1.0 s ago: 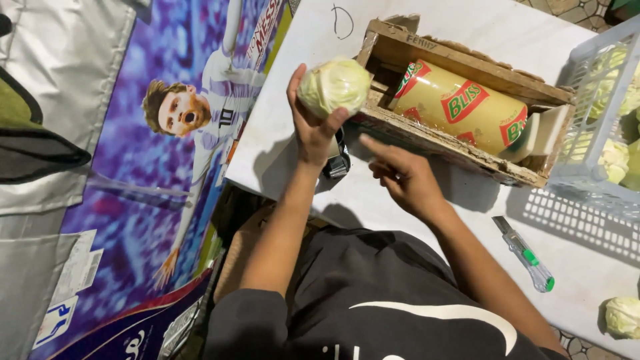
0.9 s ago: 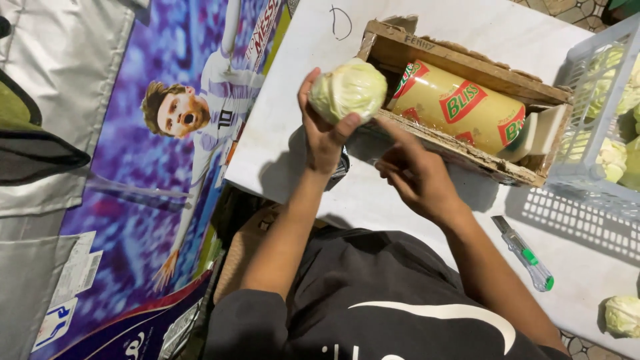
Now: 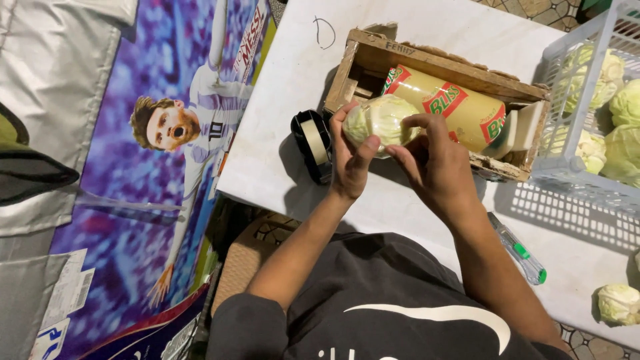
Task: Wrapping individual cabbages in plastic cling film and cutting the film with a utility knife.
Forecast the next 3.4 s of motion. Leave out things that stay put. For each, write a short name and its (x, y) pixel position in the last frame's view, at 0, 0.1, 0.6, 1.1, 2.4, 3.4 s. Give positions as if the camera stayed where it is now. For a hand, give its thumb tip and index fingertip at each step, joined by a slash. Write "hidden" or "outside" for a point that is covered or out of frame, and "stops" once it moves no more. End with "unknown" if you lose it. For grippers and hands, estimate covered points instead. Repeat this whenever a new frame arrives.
small pale green cabbage: (382, 124) (383, 127) (387, 141) (393, 147) (404, 168) (471, 232)
left hand: (379, 141)/(358, 106) (378, 144)/(359, 109) (391, 153)/(369, 121) (381, 146)/(366, 130) (403, 195)/(379, 141) (478, 275)/(468, 191)
right hand: (391, 149)/(408, 125) (391, 155)/(411, 130) (405, 158)/(415, 136) (402, 166)/(419, 137) (434, 189)/(431, 178) (482, 253)/(485, 200)

